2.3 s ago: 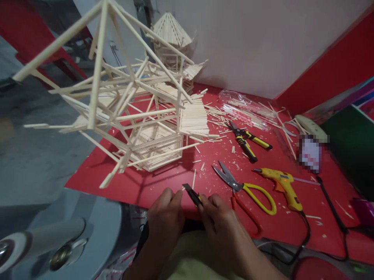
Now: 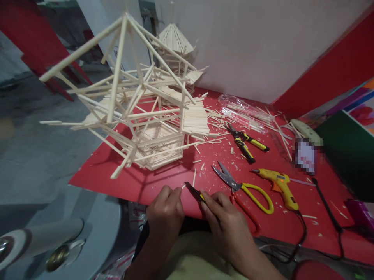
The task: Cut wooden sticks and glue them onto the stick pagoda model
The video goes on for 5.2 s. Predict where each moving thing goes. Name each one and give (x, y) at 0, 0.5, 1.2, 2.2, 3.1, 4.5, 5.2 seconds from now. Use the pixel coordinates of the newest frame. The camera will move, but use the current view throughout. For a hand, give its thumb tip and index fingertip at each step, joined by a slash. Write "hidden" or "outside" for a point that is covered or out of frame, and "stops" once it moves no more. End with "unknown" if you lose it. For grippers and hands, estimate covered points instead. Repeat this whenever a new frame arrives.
yellow and black utility knife: (200, 197) (208, 194) (200, 198) (199, 198) (199, 198) (210, 194) (208, 193)
short wooden stick piece: (183, 187) (184, 188) (183, 188) (183, 188) (183, 187) (197, 183) (195, 182)
thin wooden stick offcut: (194, 178) (199, 178) (202, 177) stops
left hand: (176, 192)/(181, 192) (176, 196)/(181, 192) (177, 196)/(182, 194) (177, 196)/(182, 193) (176, 191)/(181, 188) (200, 189)/(197, 189) (200, 192)/(196, 196)
right hand: (207, 207)/(200, 193) (214, 204)/(209, 190) (206, 207)/(199, 193) (205, 206)/(198, 192) (203, 202)/(196, 192) (215, 202)/(206, 186) (214, 200)/(205, 184)

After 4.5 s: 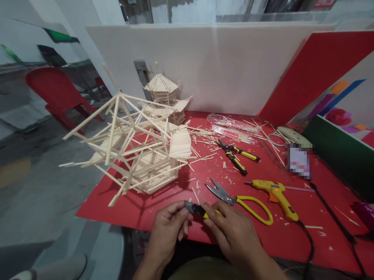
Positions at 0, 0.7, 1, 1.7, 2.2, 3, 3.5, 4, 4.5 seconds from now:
yellow and black utility knife: (203, 212) (202, 212) (202, 212) (200, 210) (199, 206) (197, 208) (194, 227) stops
short wooden stick piece: (190, 203) (188, 202) (188, 202) (185, 198) (184, 195) (185, 198) (180, 215) stops
left hand: (192, 208)/(192, 208) (192, 211)/(190, 216) (192, 211)/(191, 212) (188, 209)/(186, 211) (188, 205)/(188, 208) (188, 209)/(189, 215) (184, 225)/(186, 232) (184, 226)/(185, 237) (183, 228)/(183, 240)
right hand: (209, 220)/(200, 204) (207, 219)/(198, 203) (208, 219)/(197, 204) (206, 217)/(195, 201) (206, 215)/(196, 199) (203, 216)/(194, 204) (200, 233)/(191, 218) stops

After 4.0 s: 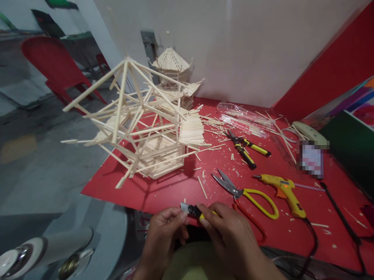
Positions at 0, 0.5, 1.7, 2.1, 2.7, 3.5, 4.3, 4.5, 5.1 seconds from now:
yellow and black utility knife: (200, 215) (201, 215) (203, 215) (204, 216) (205, 216) (202, 213) (193, 192) stops
short wooden stick piece: (185, 201) (184, 202) (184, 204) (184, 205) (183, 207) (181, 204) (184, 179) (188, 175) (189, 151)
left hand: (189, 212)/(189, 222) (189, 214)/(188, 225) (190, 215)/(187, 228) (191, 218)/(188, 224) (192, 218)/(188, 227) (189, 215)/(186, 224) (192, 185)/(186, 196) (193, 182)/(185, 193) (188, 150)/(184, 157)
right hand: (205, 221)/(197, 206) (206, 222)/(197, 207) (207, 221)/(197, 209) (207, 221)/(195, 210) (207, 222)/(196, 212) (206, 221)/(196, 207) (197, 197)/(194, 193) (206, 191)/(197, 187) (199, 160)/(196, 156)

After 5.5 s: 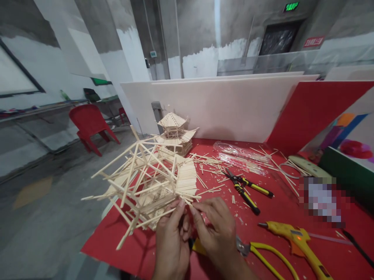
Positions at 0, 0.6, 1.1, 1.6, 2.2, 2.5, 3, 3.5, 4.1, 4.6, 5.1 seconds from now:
short wooden stick piece: (186, 201) (186, 200) (188, 200) (188, 200) (188, 200) (189, 200) (190, 198) (190, 195) (191, 195) (191, 197) (181, 207)
yellow hot glue gun: (296, 236) (296, 236) (296, 236) (296, 236) (296, 236) (296, 236) (296, 236) (293, 232) (293, 234) (270, 206) (212, 196)
left hand: (185, 200)/(181, 205) (187, 199)/(183, 206) (187, 199)/(183, 203) (186, 197)/(187, 209) (188, 198)/(187, 207) (187, 198)/(187, 206) (188, 198)/(185, 205) (192, 196)/(186, 200) (190, 197)/(190, 197) (189, 197)/(189, 199) (186, 210)/(184, 211)
right hand: (195, 210)/(192, 208) (196, 208)/(191, 207) (197, 208)/(193, 209) (196, 206)/(193, 209) (197, 207)/(194, 208) (197, 207)/(194, 208) (208, 214)/(203, 206) (305, 237)/(305, 232) (305, 252)/(302, 253) (258, 233)/(272, 231) (218, 207)/(219, 194)

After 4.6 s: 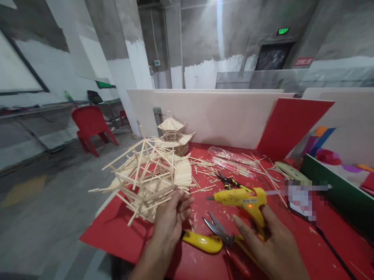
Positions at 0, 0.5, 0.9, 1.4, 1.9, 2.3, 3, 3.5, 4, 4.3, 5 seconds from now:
short wooden stick piece: (183, 191) (175, 198) (171, 202) (168, 203) (168, 205) (168, 204) (174, 203) stops
yellow hot glue gun: (248, 199) (193, 188) (183, 192) (178, 192) (176, 191) (178, 192) (188, 189) (188, 187) stops
left hand: (182, 191)/(182, 192) (179, 199)/(177, 202) (175, 205)/(173, 206) (173, 207)/(172, 208) (172, 207)/(171, 209) (173, 206)/(172, 208) (174, 206)/(174, 205) stops
right hand: (237, 219)/(249, 220) (204, 194)/(206, 184) (198, 195)/(199, 185) (194, 195)/(195, 186) (192, 193)/(193, 186) (193, 194)/(194, 186) (201, 194)/(203, 186) (200, 192)/(202, 183) (201, 191)/(202, 183) (201, 191)/(203, 185) (201, 191)/(204, 187)

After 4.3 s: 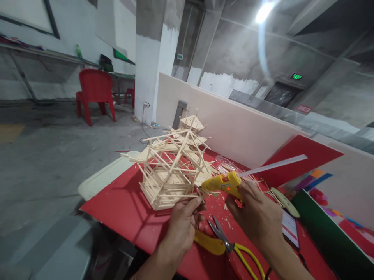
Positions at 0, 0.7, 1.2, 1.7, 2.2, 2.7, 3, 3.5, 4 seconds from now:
short wooden stick piece: (200, 194) (200, 194) (200, 194) (200, 194) (200, 193) (201, 193) (202, 193) (205, 192) (207, 191)
yellow hot glue gun: (228, 184) (229, 183) (229, 184) (232, 186) (234, 187) (238, 191) (241, 194) (274, 228) hidden
left hand: (203, 198)/(199, 197) (204, 199)/(199, 198) (204, 199)/(200, 198) (205, 199)/(200, 197) (204, 199)/(200, 196) (205, 198)/(201, 196) (207, 199)/(202, 198) (209, 196)/(202, 195) (211, 194)/(204, 195)
right hand: (234, 191)/(235, 186) (234, 191)/(236, 188) (236, 192)/(236, 189) (237, 196)/(239, 194) (237, 198)/(239, 194) (242, 202)/(242, 197) (244, 206)/(246, 203) (266, 235)/(274, 237) unknown

